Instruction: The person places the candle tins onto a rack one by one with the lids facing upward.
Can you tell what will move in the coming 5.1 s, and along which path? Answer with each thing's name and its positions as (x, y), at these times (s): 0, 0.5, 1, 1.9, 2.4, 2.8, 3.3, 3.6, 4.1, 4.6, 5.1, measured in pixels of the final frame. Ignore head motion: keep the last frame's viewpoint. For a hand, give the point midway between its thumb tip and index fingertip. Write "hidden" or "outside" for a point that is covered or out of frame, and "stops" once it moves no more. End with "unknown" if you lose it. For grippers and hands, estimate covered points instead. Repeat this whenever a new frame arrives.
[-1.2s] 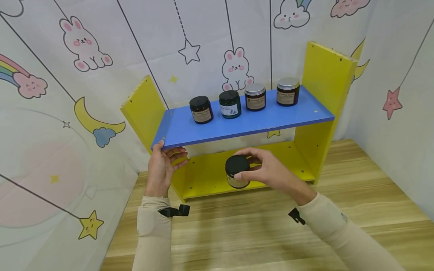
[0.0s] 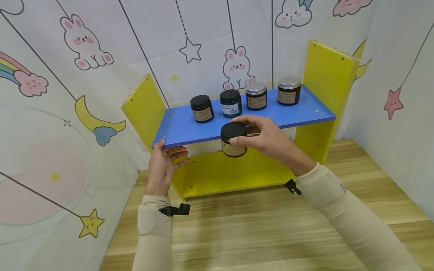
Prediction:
amber candle jar with black lid and tan label: (234, 140) (232, 131) (230, 126) (222, 122) (218, 122) (214, 122) (205, 122) (201, 123) (190, 125) (182, 125) (178, 122)
right hand: (227, 132) (225, 123) (222, 118) (215, 115) (209, 117) (204, 117) (195, 118) (190, 118) (179, 121) (170, 121) (165, 118)

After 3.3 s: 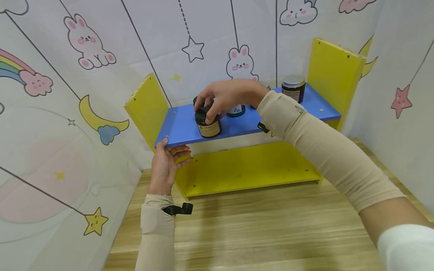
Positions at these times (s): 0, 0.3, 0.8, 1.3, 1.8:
amber candle jar with black lid and tan label: (208, 122) (204, 123) (193, 124) (185, 125) (181, 122)
right hand: (198, 117) (193, 118) (182, 120) (173, 120) (167, 118)

